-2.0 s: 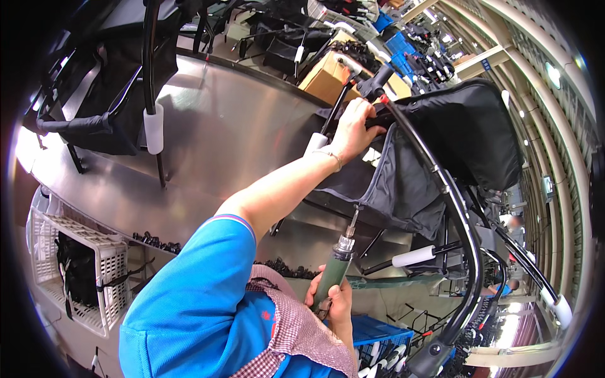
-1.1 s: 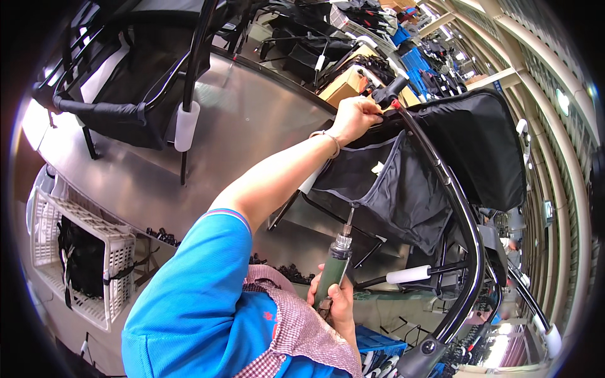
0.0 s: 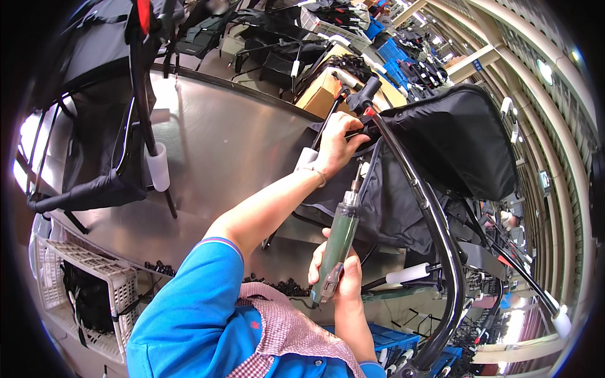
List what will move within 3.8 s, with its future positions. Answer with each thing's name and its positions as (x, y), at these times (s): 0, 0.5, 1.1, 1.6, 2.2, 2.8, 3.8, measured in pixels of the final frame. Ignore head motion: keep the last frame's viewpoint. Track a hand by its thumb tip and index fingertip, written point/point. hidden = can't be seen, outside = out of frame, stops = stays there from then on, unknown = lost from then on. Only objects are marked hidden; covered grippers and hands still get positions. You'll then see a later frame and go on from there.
green electric screwdriver: (339, 239) (346, 216) (349, 207) (351, 207) (347, 196) (308, 253) (249, 265)
black stroller frame with fabric basket: (95, 109) (95, 109) (95, 109) (95, 109) (95, 109) (65, 117) (67, 90)
small black screw with washer: (361, 161) (366, 141) hidden hidden hidden hidden hidden
left hand: (366, 135)/(359, 124) (367, 140)/(364, 122) (359, 144)/(366, 129) (364, 136)/(364, 132) (359, 137)/(360, 124) (111, 122)/(102, 96) (149, 263)/(151, 261)
right hand: (355, 262)/(327, 230) (349, 228)/(333, 204) (356, 218)/(338, 197) (366, 215)/(335, 196) (371, 208)/(334, 184) (329, 267)/(295, 240) (251, 290)/(242, 265)

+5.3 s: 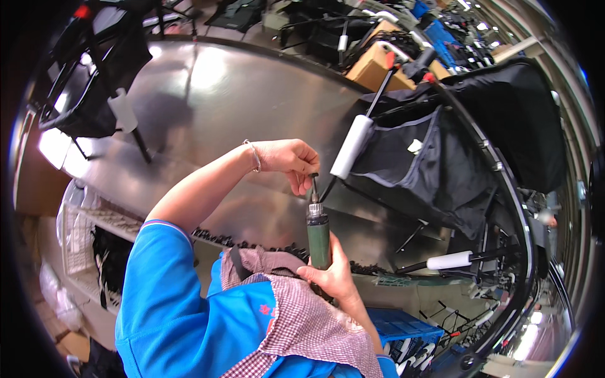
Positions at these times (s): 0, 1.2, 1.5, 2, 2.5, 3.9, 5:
green electric screwdriver: (319, 241) (340, 246) (340, 246) (345, 242) (359, 234) (391, 171) (361, 222)
black stroller frame with fabric basket: (458, 170) (455, 168) (450, 162) (451, 166) (451, 163) (450, 161) (431, 135)
small black screw with washer: (313, 175) (347, 181) (347, 181) (354, 175) (373, 171) (410, 107) hidden
left hand: (316, 172)/(315, 177) (395, 112)/(393, 105) (399, 96)/(397, 92) (401, 119)/(402, 112) (407, 120)/(408, 102) (403, 114)/(407, 104) (377, 71)/(379, 67)
right hand: (298, 270)/(319, 231) (317, 267)/(336, 244) (317, 266)/(337, 242) (323, 262)/(341, 237) (338, 251)/(356, 226) (385, 177)/(376, 185) (348, 245)/(351, 220)

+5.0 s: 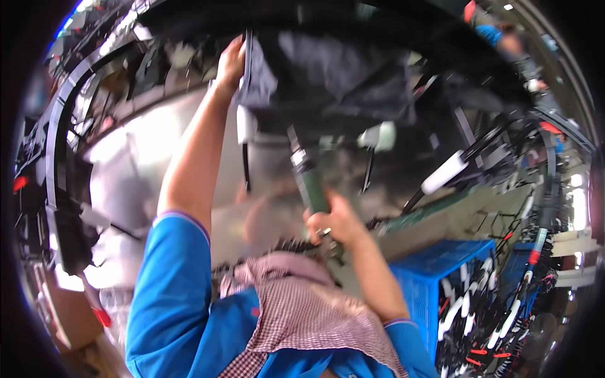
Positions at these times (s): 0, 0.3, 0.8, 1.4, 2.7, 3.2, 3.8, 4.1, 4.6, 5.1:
green electric screwdriver: (312, 189) (349, 233) (348, 253) (338, 267) (331, 269) (346, 269) (359, 267) (377, 257) (396, 221) (406, 216)
black stroller frame with fabric basket: (326, 61) (319, 98) stops
small black screw with washer: hidden hidden hidden hidden (315, 218) (328, 212) (345, 204) (365, 197) (389, 166) (397, 160)
left hand: (247, 46)/(249, 40) (259, 195)/(265, 192) (312, 235)/(315, 231) (304, 234)/(306, 231) (311, 213)/(312, 215) (316, 219)/(323, 212) (341, 203)/(342, 205) (361, 195)/(363, 198) (388, 160)/(388, 166) (373, 41)/(380, 37)
right hand: (306, 220)/(305, 191) (354, 253)/(339, 228) (344, 271)/(343, 253) (328, 286)/(333, 258) (318, 291)/(333, 258) (327, 285)/(351, 260) (342, 288)/(362, 254) (364, 279)/(380, 244) (385, 245)/(396, 212) (398, 242)/(402, 207)

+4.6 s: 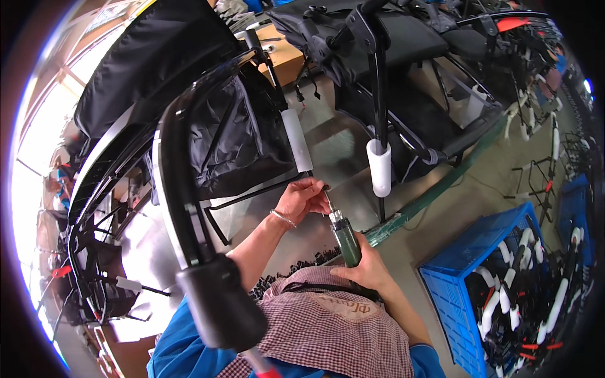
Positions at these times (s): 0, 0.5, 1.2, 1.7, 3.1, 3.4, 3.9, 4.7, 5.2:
green electric screwdriver: (347, 244) (359, 235) (362, 236) (358, 233) (317, 153) (298, 134) (291, 126) (272, 126) (325, 173)
black stroller frame with fabric basket: (208, 123) (208, 123) (184, 137) (187, 138) (192, 134) (195, 136) (194, 135) (188, 128) (211, 140)
small black screw with washer: (325, 187) (331, 179) (335, 178) (329, 179) (279, 96) hidden hidden hidden hidden
left hand: (319, 183)/(327, 187) (251, 79)/(256, 70) (249, 89)/(249, 85) (237, 85)/(229, 90) (256, 92)/(252, 88) (251, 93)/(248, 91) (244, 91)/(244, 86) (247, 81)/(241, 77) (298, 193)/(304, 187)
right hand: (332, 273)/(351, 232) (348, 267)/(358, 225) (350, 266)/(358, 227) (349, 264)/(356, 224) (308, 187)/(312, 157) (285, 161)/(293, 135) (277, 147)/(286, 130) (263, 126)/(275, 132) (322, 195)/(316, 180)

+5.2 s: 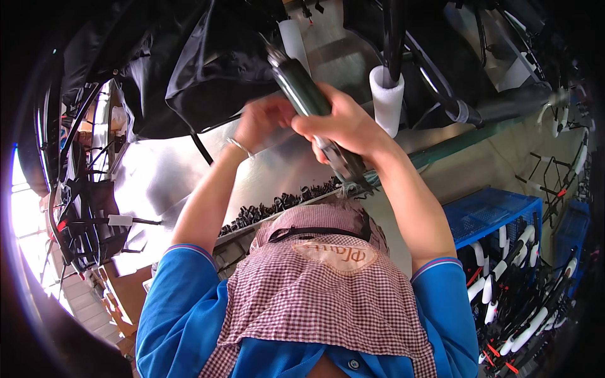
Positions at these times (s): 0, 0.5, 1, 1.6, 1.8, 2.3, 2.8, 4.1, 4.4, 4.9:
green electric screwdriver: (307, 99) (354, 165) (350, 176) (352, 194) (352, 192) (355, 186) hidden (354, 168) (352, 153) (349, 147)
black stroller frame with fabric basket: (194, 57) (194, 57) (194, 57) (194, 57) (194, 57) (194, 57) (194, 57) (194, 57) (194, 57) (179, 54)
small black screw with washer: hidden hidden hidden hidden hidden hidden hidden (319, 92) (326, 79) (322, 78)
left hand: (284, 117)/(292, 110) (329, 179)/(330, 175) (309, 127)/(308, 123) (306, 134)/(309, 125) (313, 135)/(318, 130) (303, 183)/(301, 181) (313, 201)/(317, 199) (312, 99)/(315, 89) (320, 88)/(324, 77) outside/(274, 3)
right hand: (295, 129)/(299, 105) (352, 197)/(351, 159) (346, 204)/(347, 169) (346, 229)/(346, 184) (341, 227)/(354, 173) (342, 220)/(361, 174) (344, 216)/(358, 175) (341, 205)/(349, 155) (337, 188)/(346, 144) (336, 184)/(346, 149)

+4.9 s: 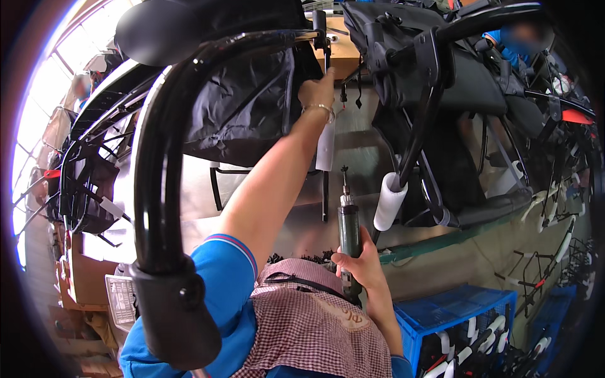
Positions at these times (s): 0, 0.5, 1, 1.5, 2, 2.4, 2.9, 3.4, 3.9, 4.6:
green electric screwdriver: (349, 232) (345, 229) (344, 222) (352, 216) (350, 208) (323, 155) (316, 142) (326, 129) (329, 144) (345, 184)
black stroller frame with fabric basket: (232, 94) (225, 99) (223, 109) (220, 105) (220, 108) (220, 105) (214, 104) (242, 92) (255, 98) (250, 85)
small black screw with washer: (344, 169) (336, 167) (331, 159) (340, 154) (336, 140) (305, 85) hidden hidden hidden hidden
left hand: (332, 75)/(323, 85) (295, 80)/(291, 84) (293, 79)/(289, 85) (306, 84)/(298, 85) (309, 85)/(304, 82) (295, 85)/(292, 85) (294, 86)/(292, 83) (316, 85)/(315, 78) (324, 89)/(323, 80) (313, 184)/(328, 180)
right hand: (331, 259)/(345, 233) (325, 255)/(340, 225) (326, 250)/(341, 217) (336, 242)/(347, 215) (333, 231)/(343, 203) (303, 173)/(318, 148) (295, 154)/(308, 140) (305, 134)/(317, 124) (321, 115)/(323, 131) (346, 180)/(342, 181)

